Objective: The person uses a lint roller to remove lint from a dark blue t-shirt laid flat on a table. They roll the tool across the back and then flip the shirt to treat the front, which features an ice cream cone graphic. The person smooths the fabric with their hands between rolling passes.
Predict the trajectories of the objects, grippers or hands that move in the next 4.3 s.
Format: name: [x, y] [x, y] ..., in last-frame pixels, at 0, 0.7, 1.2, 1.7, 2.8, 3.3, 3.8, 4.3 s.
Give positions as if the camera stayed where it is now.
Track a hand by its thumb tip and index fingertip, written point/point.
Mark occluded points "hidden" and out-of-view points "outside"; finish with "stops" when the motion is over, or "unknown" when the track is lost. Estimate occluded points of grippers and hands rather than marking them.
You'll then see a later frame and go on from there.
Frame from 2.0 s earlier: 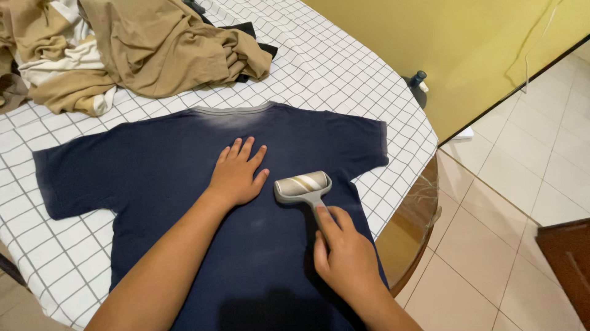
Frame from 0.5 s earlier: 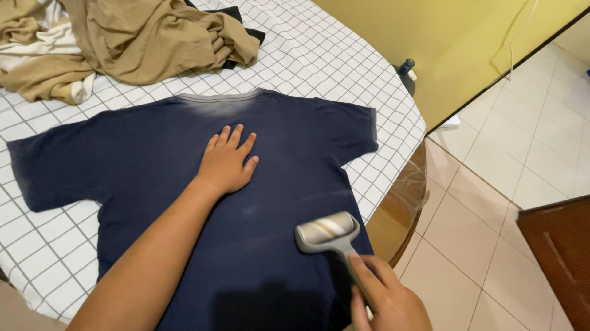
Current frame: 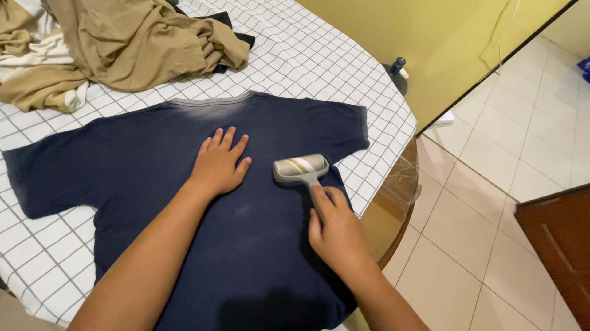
gray lint roller: [307, 177] [306, 187] [312, 213] [318, 229] [313, 224] [294, 185] [298, 223] [295, 218]
left hand: [248, 160]/[245, 135] [248, 163]/[245, 137] [245, 163]/[242, 138] [247, 161]/[243, 137] [235, 253]/[227, 215] stops
right hand: [314, 212]/[314, 186] [313, 225]/[314, 198] [327, 254]/[326, 226] [337, 270]/[336, 239] [332, 263]/[328, 234] [307, 217]/[307, 191] [315, 267]/[310, 239] [312, 259]/[320, 222]

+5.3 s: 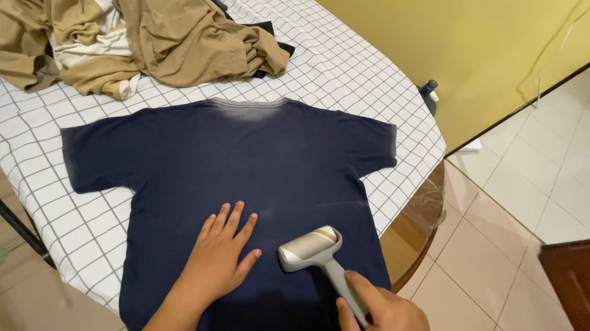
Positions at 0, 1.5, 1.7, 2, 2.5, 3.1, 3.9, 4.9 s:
gray lint roller: [320, 258] [289, 233] [298, 254] [280, 211] [285, 244] [274, 206] [276, 206] [275, 219]
left hand: [260, 250]/[256, 213] [240, 237]/[227, 203] stops
right hand: [340, 299]/[348, 266] [304, 293]/[305, 244] [315, 303]/[313, 259] [283, 271]/[289, 229] [297, 299]/[300, 259] [281, 264]/[286, 224] [279, 268]/[288, 230] [292, 289]/[291, 262]

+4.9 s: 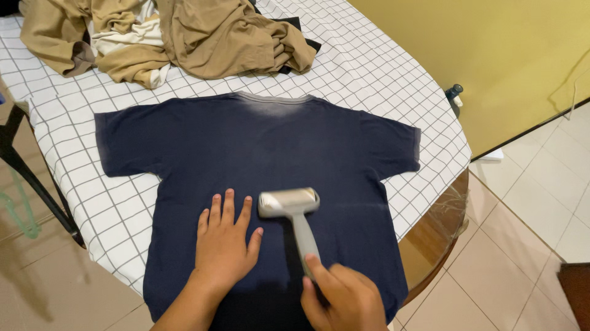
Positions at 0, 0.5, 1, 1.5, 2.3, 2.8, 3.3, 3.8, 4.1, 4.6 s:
gray lint roller: [295, 211] [294, 209] [288, 185] [295, 206] [274, 203] [275, 200] [261, 231] [269, 187] [268, 213] [264, 212]
left hand: [259, 230]/[248, 195] [259, 230]/[248, 195] [259, 230]/[248, 196] [258, 230]/[248, 195] [278, 260]/[265, 217] [269, 250]/[270, 213] [261, 286]/[256, 245] [274, 235]/[264, 197] [282, 271]/[268, 226] [280, 271]/[265, 224]
right hand: [308, 281]/[310, 255] [300, 274]/[302, 251] [293, 251]/[297, 228] [298, 272]/[302, 247] [320, 174]/[318, 162] [304, 167]/[301, 148] [310, 165]/[302, 149] stops

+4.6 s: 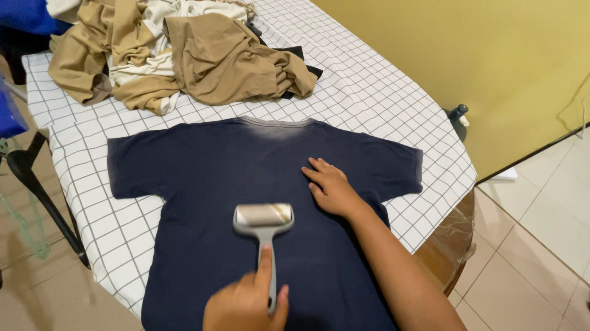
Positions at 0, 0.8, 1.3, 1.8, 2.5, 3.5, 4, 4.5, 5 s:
gray lint roller: [265, 232] [265, 231] [267, 194] [282, 182] [279, 173] [253, 182] [277, 179] [264, 175] [272, 179]
left hand: [281, 291]/[266, 244] [287, 287]/[268, 241] [289, 261]/[271, 199] [267, 243]/[263, 194] [226, 212]/[205, 169] [228, 230]/[195, 167] [227, 231]/[192, 168] [222, 228]/[180, 176] [230, 276]/[202, 230]
right hand: [311, 186]/[303, 168] [309, 187]/[301, 170] [296, 201]/[294, 178] [306, 212]/[296, 180] [308, 194]/[298, 170] [292, 195]/[273, 173] [318, 189]/[296, 168] [303, 189]/[283, 166] [312, 190]/[290, 168]

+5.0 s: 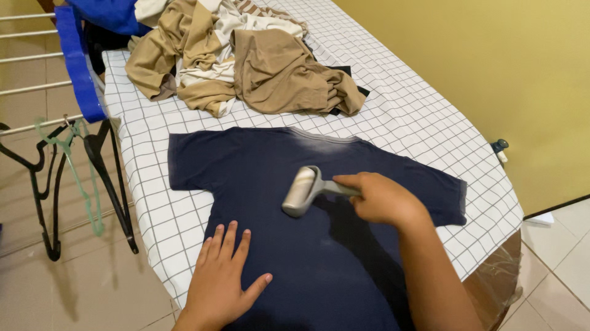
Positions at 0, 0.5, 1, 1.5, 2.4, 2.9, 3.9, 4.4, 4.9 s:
gray lint roller: [317, 187] [285, 179] [294, 197] [291, 188] [287, 182] [272, 178] [267, 179] [301, 202] [267, 188]
left hand: [270, 275]/[247, 227] [269, 276]/[248, 230] [276, 290]/[266, 246] stops
right hand: [356, 202]/[335, 179] [314, 200]/[302, 172] [328, 215]/[310, 191] [322, 207]/[307, 185] [318, 198]/[301, 180] [301, 201]/[286, 181] [295, 205]/[281, 181] [335, 213]/[311, 195] [293, 216]/[278, 188]

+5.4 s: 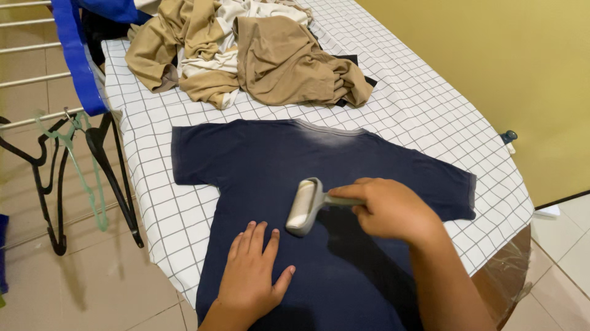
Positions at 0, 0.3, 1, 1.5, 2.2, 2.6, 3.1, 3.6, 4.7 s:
gray lint roller: [318, 200] [291, 191] [325, 198] [284, 186] [283, 189] [335, 200] [283, 188] [339, 194] [330, 195]
left hand: [291, 268]/[276, 228] [291, 267]/[276, 228] [290, 268]/[276, 229] [289, 268]/[275, 229] [292, 267]/[276, 228] [289, 266]/[274, 228] [289, 265]/[273, 228] [289, 264]/[273, 229] [279, 268]/[268, 228]
right hand: [357, 212]/[328, 192] [327, 210]/[303, 188] [361, 210]/[332, 190] [321, 205]/[295, 181] [319, 208]/[294, 186] [375, 205]/[344, 188] [319, 206]/[295, 184] [378, 201]/[350, 186] [373, 204]/[342, 189]

